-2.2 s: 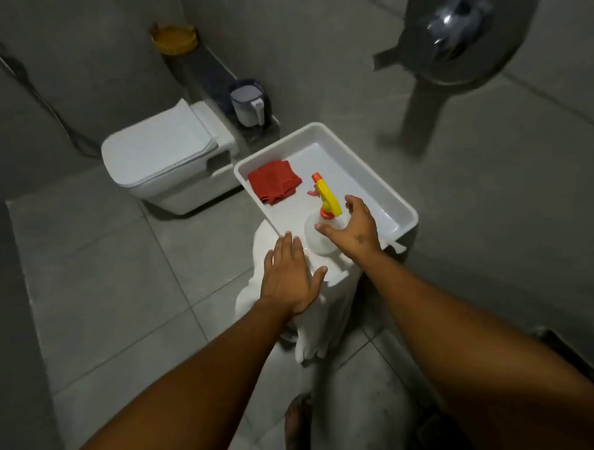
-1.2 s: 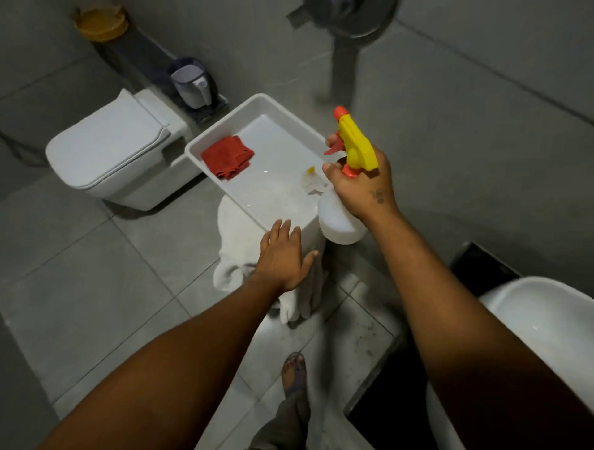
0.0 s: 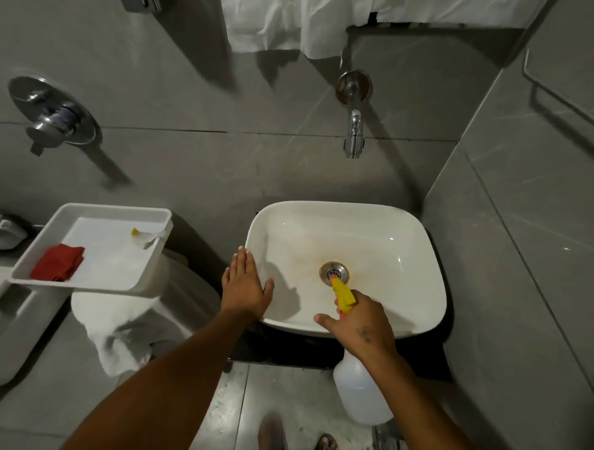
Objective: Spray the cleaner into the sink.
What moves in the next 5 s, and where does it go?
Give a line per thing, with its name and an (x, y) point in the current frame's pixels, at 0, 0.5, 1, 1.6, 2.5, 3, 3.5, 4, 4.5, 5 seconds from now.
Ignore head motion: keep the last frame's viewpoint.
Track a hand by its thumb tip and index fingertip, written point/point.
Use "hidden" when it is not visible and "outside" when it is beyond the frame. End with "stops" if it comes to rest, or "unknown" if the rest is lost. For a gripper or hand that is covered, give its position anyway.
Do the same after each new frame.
spray bottle with yellow trigger head: (357, 362) (334, 348) (331, 346) (332, 338) (375, 334) (406, 367) (389, 391) (345, 355) (377, 324) (394, 332)
right hand: (318, 313)/(334, 304) (298, 303)/(314, 269) (293, 305)/(306, 267) (301, 291)/(320, 272) (351, 277)/(372, 257) (374, 300)/(399, 285) (341, 332)/(359, 309) (307, 299)/(319, 286) (349, 261)/(371, 247) (372, 270)/(395, 256)

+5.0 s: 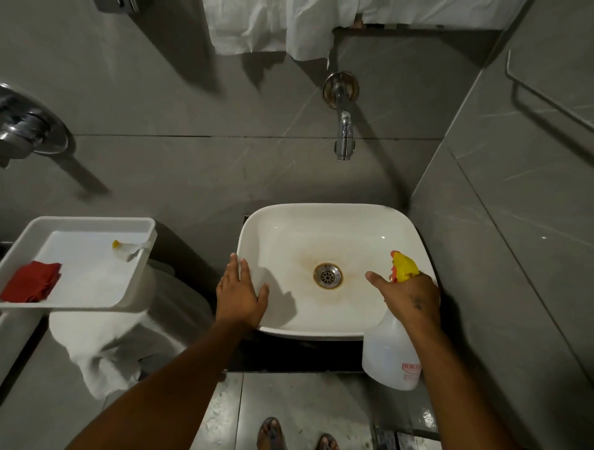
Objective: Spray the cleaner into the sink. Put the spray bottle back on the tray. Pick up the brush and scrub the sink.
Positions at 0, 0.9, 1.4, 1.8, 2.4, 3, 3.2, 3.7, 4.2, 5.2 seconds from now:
spray bottle with yellow trigger head: (394, 331) (359, 328) (375, 346) (389, 336) (404, 355) (176, 250) (82, 240) (59, 261) (83, 262) (83, 262)
white scrub brush with yellow tip: (130, 250) (130, 250) (130, 250) (130, 250) (130, 250) (130, 250) (130, 250) (130, 250) (121, 248) (324, 284)
left hand: (266, 283)/(242, 260) (266, 282)/(242, 260) (267, 283)/(242, 260) (266, 283)/(242, 261) (267, 283)/(241, 260) (141, 290)/(108, 286) (101, 289)/(71, 290) (109, 289)/(84, 293) (111, 286)/(85, 290) (266, 281)/(238, 257)
right hand: (369, 271)/(390, 255) (343, 276)/(356, 250) (348, 283)/(356, 268) (360, 277)/(377, 259) (364, 293)/(380, 273) (138, 231)/(152, 230) (41, 225)/(78, 230) (39, 259)/(62, 262) (132, 246)/(132, 243) (336, 297)/(334, 294)

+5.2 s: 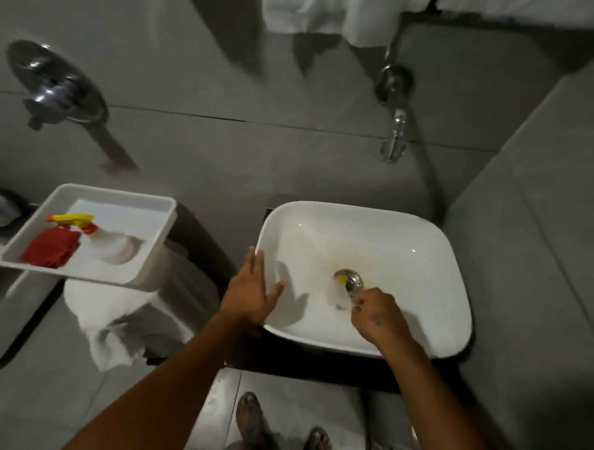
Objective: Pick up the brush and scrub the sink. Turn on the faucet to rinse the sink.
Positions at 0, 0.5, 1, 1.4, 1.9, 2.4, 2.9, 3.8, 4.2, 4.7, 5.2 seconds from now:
white scrub brush with yellow tip: (346, 293) (332, 261) (335, 277) (353, 266) (348, 267) (337, 268) (340, 272) (391, 260) (385, 249) (383, 247) (388, 257)
left hand: (285, 282)/(258, 252) (285, 281)/(259, 244) (285, 281)/(263, 245) (287, 286)/(266, 250) (288, 286)/(267, 251) (288, 286)/(267, 251) (285, 287)/(267, 249) (354, 222)/(322, 190) (416, 147)/(370, 145) (410, 153)/(398, 160) (413, 157)/(400, 154)
right hand: (358, 309)/(355, 306) (337, 277)/(334, 270) (339, 290)/(341, 286) (355, 279)/(355, 277) (353, 282)/(353, 281) (348, 277)/(350, 276) (348, 279)/(353, 277) (401, 277)/(394, 268) (389, 264)/(388, 254) (393, 259)/(389, 251) (396, 269)/(393, 269)

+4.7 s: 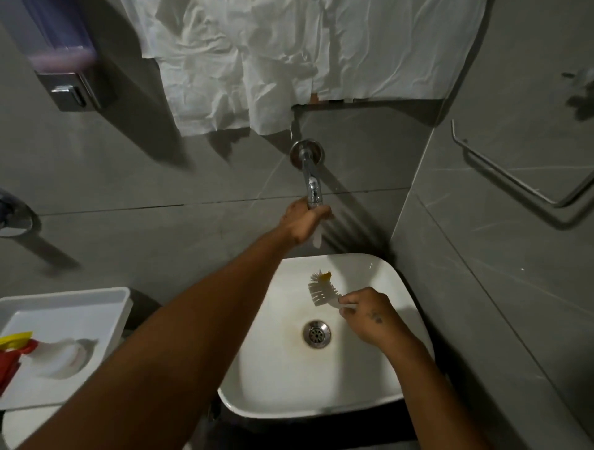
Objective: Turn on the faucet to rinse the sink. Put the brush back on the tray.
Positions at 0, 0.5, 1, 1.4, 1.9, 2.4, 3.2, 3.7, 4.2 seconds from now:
white scrub brush with yellow tip: (332, 297) (339, 306) (329, 301) (323, 317) (325, 323) (330, 310) (338, 304) (268, 285) (89, 317)
left hand: (331, 210)/(326, 215) (334, 213)/(326, 209) (324, 203)/(321, 216) (324, 208)/(323, 219) (324, 209)/(322, 219) (327, 209)/(323, 219) (333, 208)/(316, 214) (214, 311)/(188, 306) (72, 367)/(45, 384)
right hand: (343, 307)/(339, 298) (348, 316)/(346, 316) (342, 320)/(337, 323) (340, 325)/(338, 330) (344, 322)/(341, 327) (346, 314)/(344, 315) (351, 314)/(345, 320) (278, 298)/(280, 292) (98, 317)/(99, 315)

